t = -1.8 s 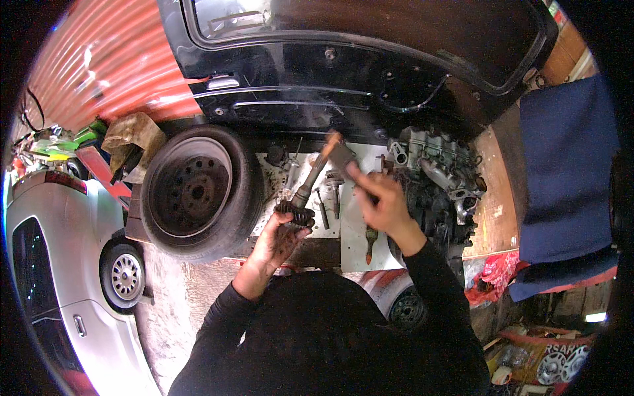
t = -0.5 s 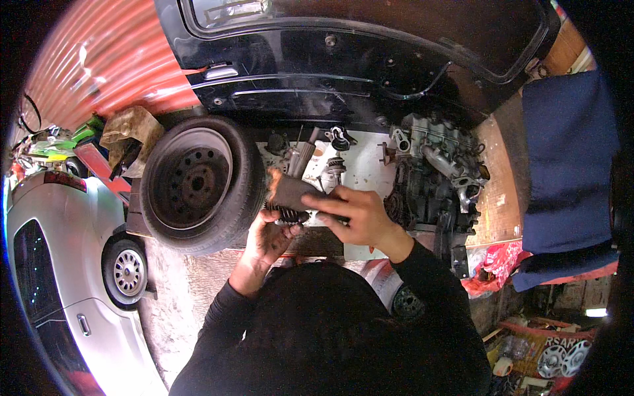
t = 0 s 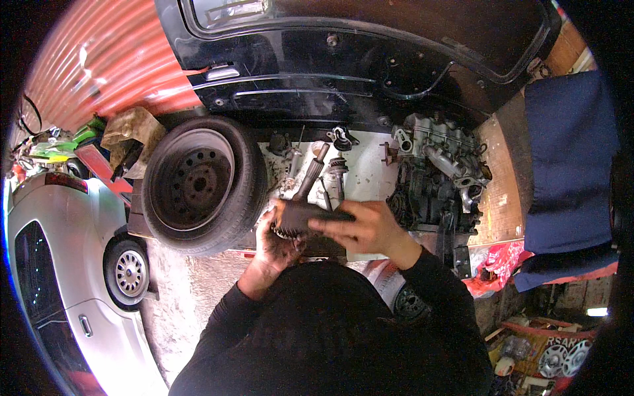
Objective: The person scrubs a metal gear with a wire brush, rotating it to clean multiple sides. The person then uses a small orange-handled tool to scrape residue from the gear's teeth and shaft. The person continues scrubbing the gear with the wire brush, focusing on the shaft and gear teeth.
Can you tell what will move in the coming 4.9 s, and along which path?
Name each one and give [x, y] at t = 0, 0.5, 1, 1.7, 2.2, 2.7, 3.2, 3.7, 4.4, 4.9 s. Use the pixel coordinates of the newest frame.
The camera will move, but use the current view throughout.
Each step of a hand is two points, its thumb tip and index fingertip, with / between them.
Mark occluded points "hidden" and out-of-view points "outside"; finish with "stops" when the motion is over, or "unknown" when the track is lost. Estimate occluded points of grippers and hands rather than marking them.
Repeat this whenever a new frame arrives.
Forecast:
metal gear shaft: [300, 196] [300, 200] [297, 204] [290, 209] [292, 222] [289, 211] [287, 203] [284, 192] [284, 201] [278, 225]
wide dark brush with orange bristles: [307, 217] [331, 181] [378, 129] [378, 170] [341, 183] [340, 192] [348, 179] [303, 206] [354, 164] [353, 219]
left hand: [263, 213]/[298, 205] [288, 217]/[296, 204] [280, 226]/[295, 209] [282, 240]/[280, 204] [270, 249]/[289, 212] [265, 240]/[294, 200] [270, 234]/[283, 199] [291, 221]/[269, 196] [282, 217]/[276, 201] [250, 223]/[288, 212]
right hand: [337, 230]/[318, 218] [348, 204]/[334, 185] [373, 159]/[374, 131] [376, 195]/[379, 167] [339, 205]/[343, 181] [336, 222]/[341, 194] [343, 215]/[346, 191] [322, 228]/[313, 203] [351, 189]/[356, 164] [353, 233]/[354, 222]

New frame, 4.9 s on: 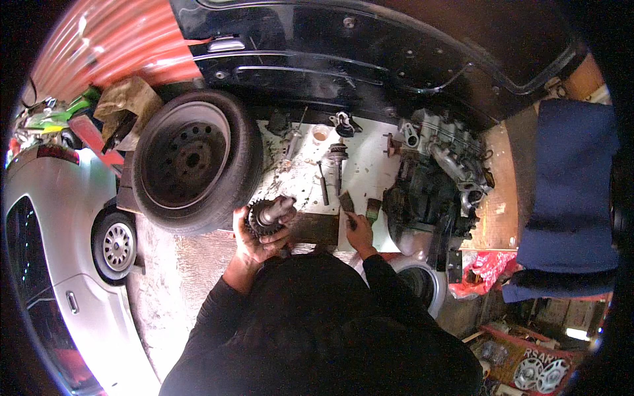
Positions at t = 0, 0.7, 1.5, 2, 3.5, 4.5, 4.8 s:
metal gear shaft: [272, 212] [278, 195] [267, 192] [286, 178] [272, 154] [276, 144] [261, 147]
small black-handled wire brush: [323, 186] [323, 186] [345, 176] [288, 226] [277, 213] [281, 199] [284, 201]
left hand: [243, 208]/[284, 199] [253, 192]/[290, 198] [232, 193]/[277, 191] [242, 187]/[266, 177] [239, 169]/[241, 142] [246, 143]/[285, 143] [247, 148]/[287, 148]
right hand: [347, 222]/[349, 211] [324, 191]/[335, 175] [351, 188]/[346, 187] [322, 232]/[303, 207] [318, 211]/[307, 187] [324, 200]/[308, 177] [336, 202]/[318, 181]

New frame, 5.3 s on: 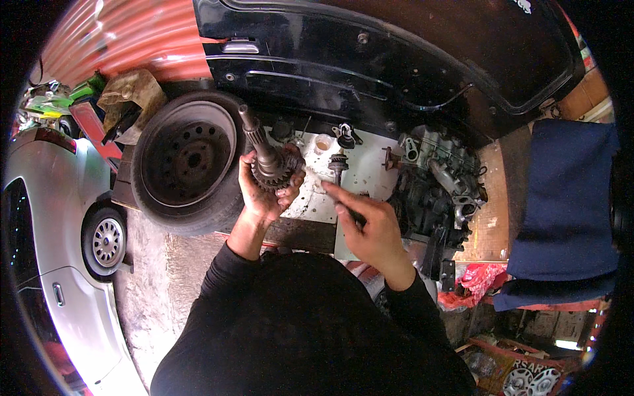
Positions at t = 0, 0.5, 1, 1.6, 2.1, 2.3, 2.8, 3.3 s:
metal gear shaft: [266, 156] [271, 159] [271, 149] [297, 140] [313, 128] [317, 126] [314, 128] [311, 131]
small black-handled wire brush: [332, 190] [313, 199] [315, 189] [328, 187] [371, 176] [356, 166] [370, 165] [365, 164]
left hand: [244, 148]/[293, 149] [234, 161]/[266, 145] [242, 149]/[279, 144] [261, 138]/[303, 148] [269, 133]/[315, 144] stops
right hand: [339, 208]/[326, 184] [325, 216]/[315, 192] [318, 216]/[313, 190] [347, 207]/[342, 180] [369, 190]/[367, 162] [366, 189]/[366, 160] [372, 181]/[372, 156] [370, 183]/[369, 165]

